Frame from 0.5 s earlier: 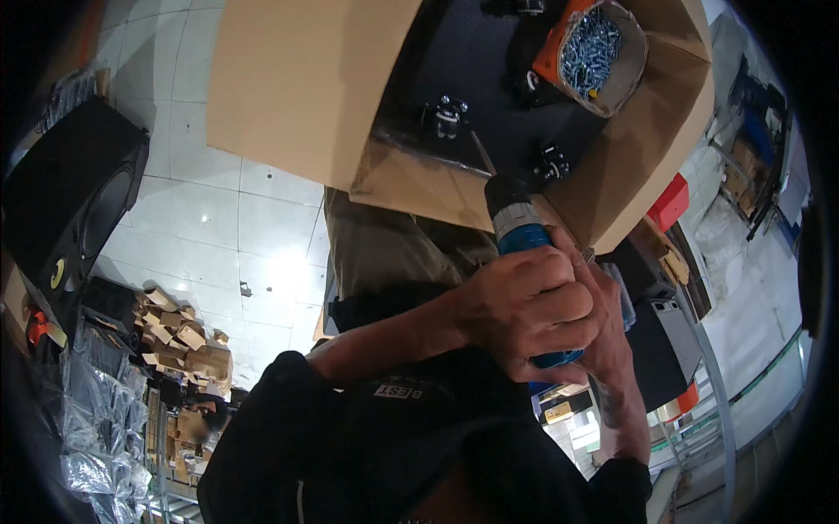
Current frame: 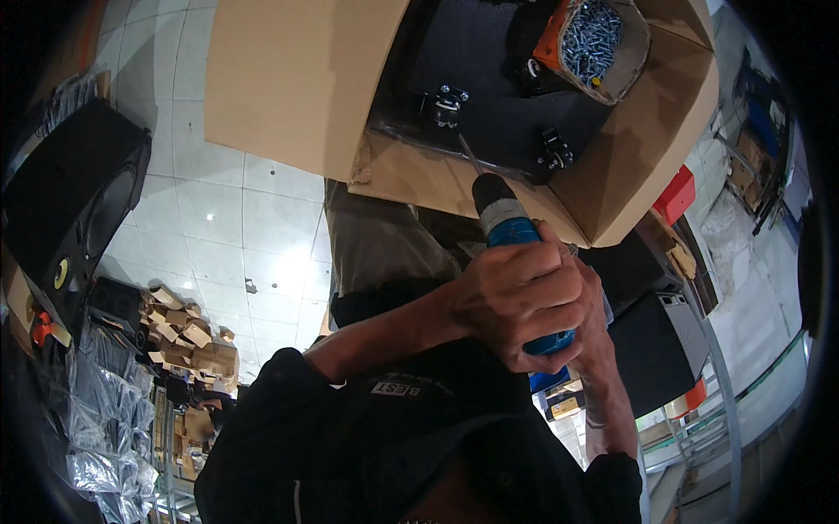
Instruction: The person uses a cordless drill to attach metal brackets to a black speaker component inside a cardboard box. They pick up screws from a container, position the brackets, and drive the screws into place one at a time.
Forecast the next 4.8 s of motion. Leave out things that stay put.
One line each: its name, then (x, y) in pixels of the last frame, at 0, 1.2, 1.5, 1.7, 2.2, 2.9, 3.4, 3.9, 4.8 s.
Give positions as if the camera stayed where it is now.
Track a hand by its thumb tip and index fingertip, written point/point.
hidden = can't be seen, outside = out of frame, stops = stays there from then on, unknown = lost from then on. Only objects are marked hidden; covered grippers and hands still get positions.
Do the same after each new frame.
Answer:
blue cordless drill: (515, 238) (511, 228) (503, 228) (520, 212) (537, 265) (539, 293) (550, 300) (556, 303) (500, 289)
left hand: (571, 346)/(571, 307) (573, 318)/(569, 286) (567, 334)/(564, 293) (592, 316)/(586, 272) (446, 148)/(440, 145) (425, 134)/(428, 124) (441, 130)/(437, 128) (452, 121)/(450, 141) (420, 119)/(439, 130)
right hand: (520, 313)/(539, 222) (512, 293)/(533, 209) (516, 294)/(526, 209) (522, 275)/(536, 194) (526, 318)/(558, 228) (517, 323)/(555, 264) (520, 328)/(559, 271) (521, 335)/(566, 275) (493, 331)/(524, 257)

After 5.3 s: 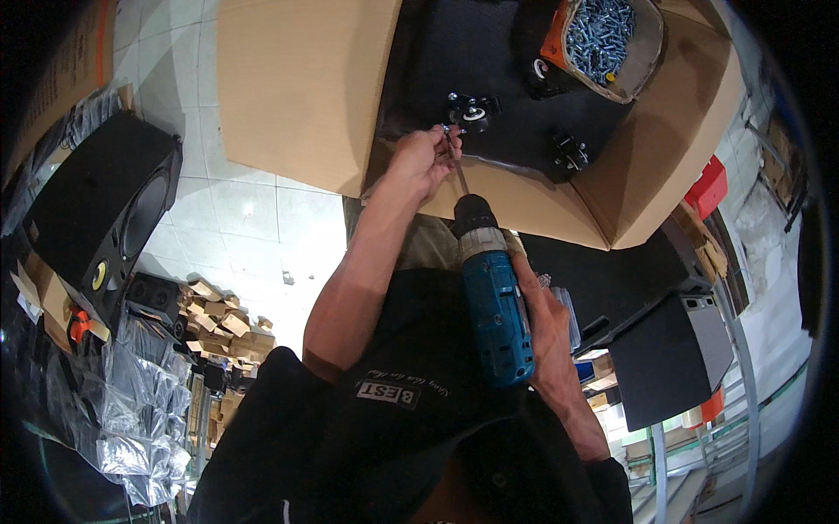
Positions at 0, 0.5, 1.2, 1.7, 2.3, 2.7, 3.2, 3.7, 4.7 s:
blue cordless drill: (490, 283) (487, 273) (480, 265) (475, 246) (478, 229) (469, 238) (468, 221) (465, 271) (395, 489)
left hand: (434, 125)/(451, 128) (435, 126)/(450, 129) (433, 132)/(448, 143) (526, 352)/(530, 323) (526, 336)/(528, 306) (518, 341)/(521, 312) (532, 322)/(532, 287) (409, 202)/(394, 139) (292, 479)/(342, 422)
right hand: (485, 324)/(516, 249) (477, 322)/(511, 236) (471, 317)/(508, 227) (482, 301)/(503, 224) (483, 292)/(507, 208) (489, 296)/(497, 216) (485, 281)/(493, 201) (459, 317)/(493, 234) (382, 496)/(398, 477)

